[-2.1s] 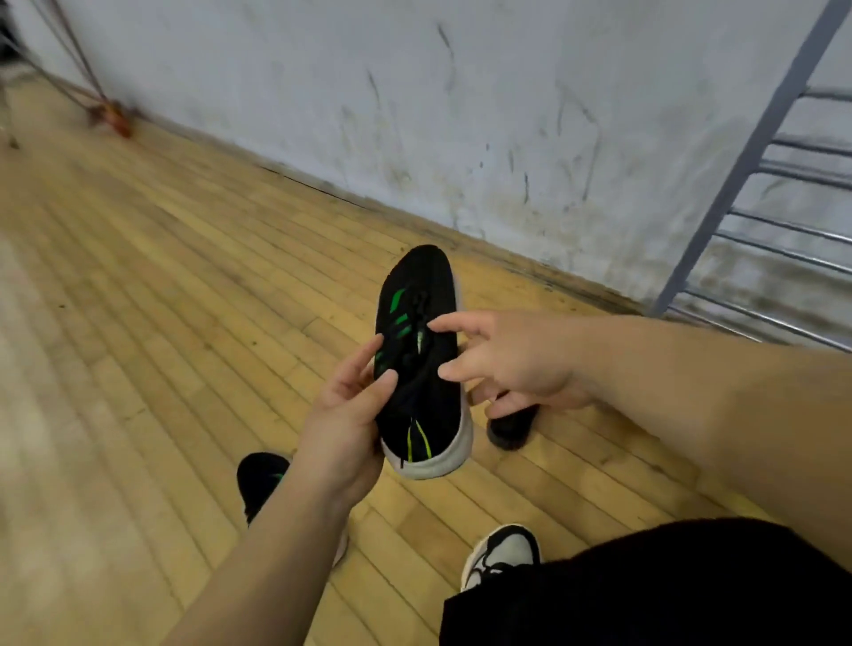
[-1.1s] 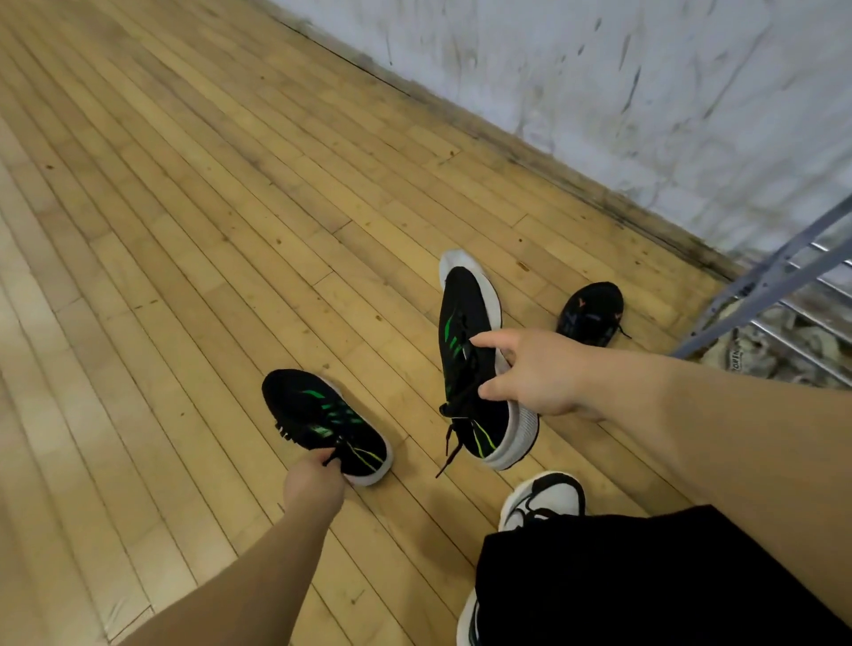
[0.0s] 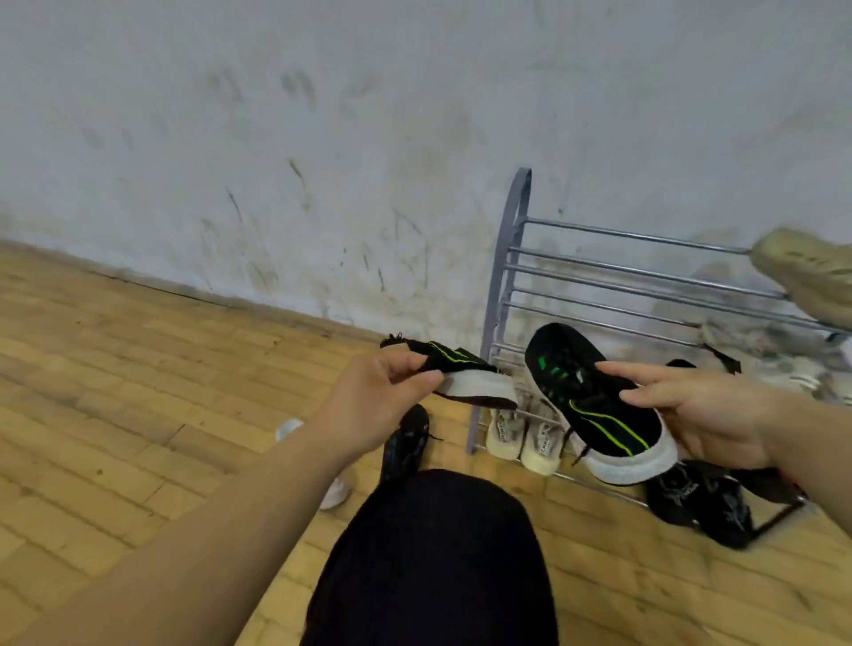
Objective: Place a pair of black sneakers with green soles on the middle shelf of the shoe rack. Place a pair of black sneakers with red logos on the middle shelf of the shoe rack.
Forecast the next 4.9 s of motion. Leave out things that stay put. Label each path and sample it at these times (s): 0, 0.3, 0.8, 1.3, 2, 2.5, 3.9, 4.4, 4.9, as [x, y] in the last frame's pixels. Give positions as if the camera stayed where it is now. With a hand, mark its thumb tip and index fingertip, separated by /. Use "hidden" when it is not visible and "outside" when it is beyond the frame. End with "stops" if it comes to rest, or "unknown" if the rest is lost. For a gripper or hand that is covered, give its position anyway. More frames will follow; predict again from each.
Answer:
black sneaker with green stripes: [596, 402] [587, 459] [523, 389] [519, 375] [519, 375] [525, 375] [520, 368] [539, 363] [539, 363]
black sneaker with green stripes: [453, 373] [477, 389] [459, 412] [466, 426] [578, 485] [616, 490] [560, 382] [573, 370] [573, 370]
left hand: [437, 374]/[450, 379] [449, 370]/[453, 380] [439, 412]/[439, 418] [451, 432]/[455, 438] [508, 441]/[511, 406] [544, 411]/[536, 391] [510, 410]/[498, 382] [466, 443]/[449, 407] [418, 487]/[392, 452]
right hand: [626, 402]/[596, 372] [619, 461]/[590, 425] [530, 406]/[531, 377] [502, 419]/[505, 402] [604, 490]/[586, 454] [647, 492]/[625, 460] [544, 431]/[563, 381] [530, 464]/[543, 437] [476, 484]/[479, 451]

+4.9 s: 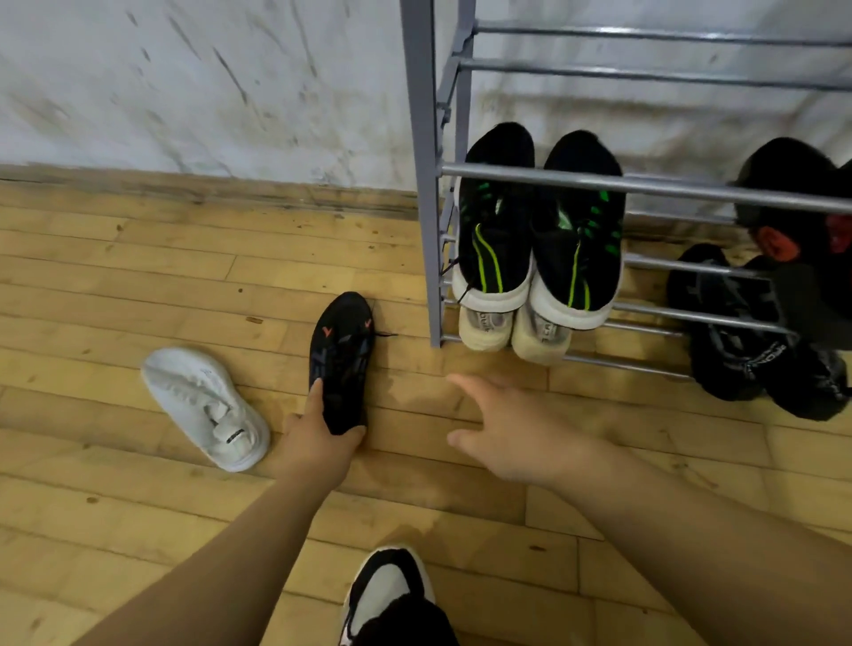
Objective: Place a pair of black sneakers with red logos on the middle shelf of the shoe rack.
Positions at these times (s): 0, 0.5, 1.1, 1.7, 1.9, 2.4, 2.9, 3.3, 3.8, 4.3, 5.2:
black sneaker with red logos: [342, 362] [197, 174] hidden outside outside hidden hidden hidden hidden outside [642, 12]
left hand: [365, 424]/[319, 378] [360, 439]/[163, 242] unknown
right hand: [447, 430]/[447, 366] [361, 174]/outside unknown

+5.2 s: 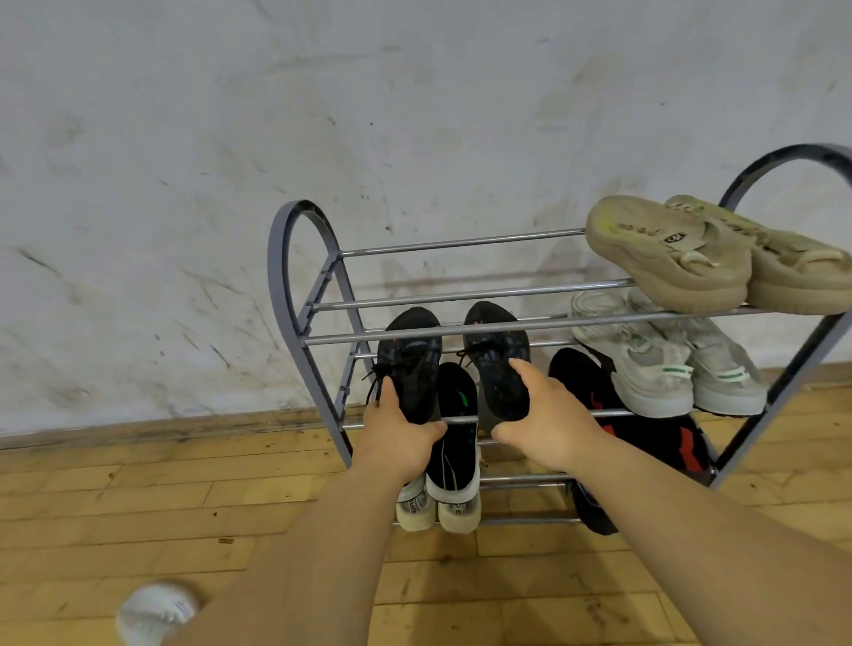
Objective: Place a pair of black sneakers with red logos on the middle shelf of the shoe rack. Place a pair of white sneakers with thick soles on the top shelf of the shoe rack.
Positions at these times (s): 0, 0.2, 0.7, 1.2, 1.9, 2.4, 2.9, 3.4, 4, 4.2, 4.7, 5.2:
black sneaker with red logos: [409, 364] [379, 362] [376, 362] [374, 367] [373, 379] stops
black sneaker with red logos: [498, 360] [492, 360] [450, 365] [435, 366] [437, 374] stops
white thick-soled sneaker: hidden hidden hidden hidden hidden hidden hidden hidden [59, 577] outside [162, 563] [189, 588]
white thick-soled sneaker: [156, 617] [156, 617] [156, 617] [156, 617] [156, 617] [156, 617] [156, 617] [156, 617] [156, 617] [156, 617] [156, 617] [165, 643]
left hand: [443, 420]/[383, 371] [418, 409]/[358, 371] [401, 407]/[354, 369] [374, 416]/[352, 380] [648, 473]/[606, 364] unknown
right hand: [494, 429]/[512, 355] [479, 425]/[502, 355] [437, 423]/[461, 357] [405, 423]/[438, 364] [681, 483]/[674, 395] outside unknown

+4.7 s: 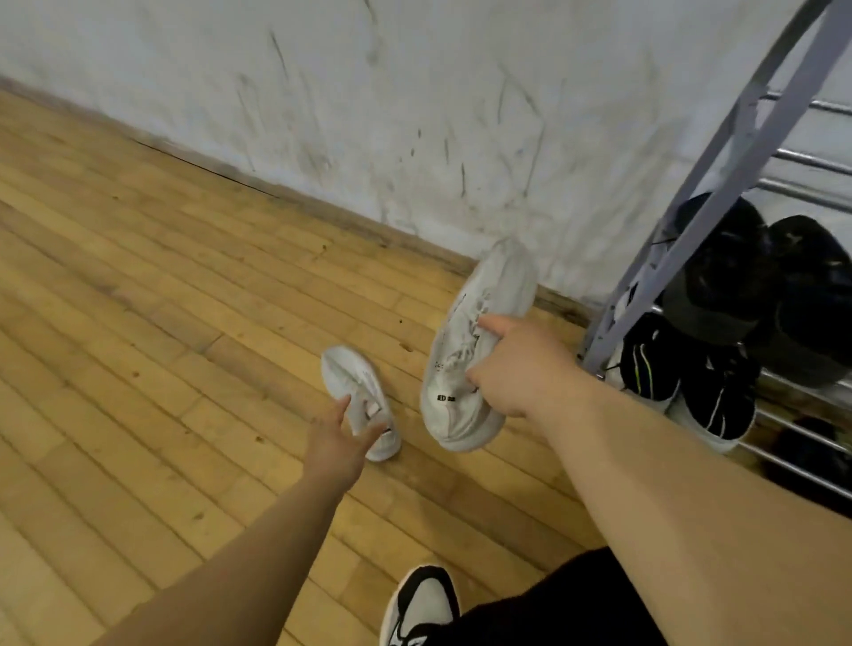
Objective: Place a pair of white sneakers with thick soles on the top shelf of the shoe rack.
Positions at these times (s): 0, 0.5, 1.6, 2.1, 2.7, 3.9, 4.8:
white thick-soled sneaker: [477, 344] [471, 376] hidden outside outside outside outside
white thick-soled sneaker: [359, 401] [361, 400] [801, 53] [703, 9] [739, 11] outside [848, 199]
left hand: [386, 415]/[349, 393] [399, 435]/[394, 415] outside outside outside outside outside/[835, 100]
right hand: [478, 368]/[474, 322] [473, 389]/[471, 340] outside outside outside outside outside

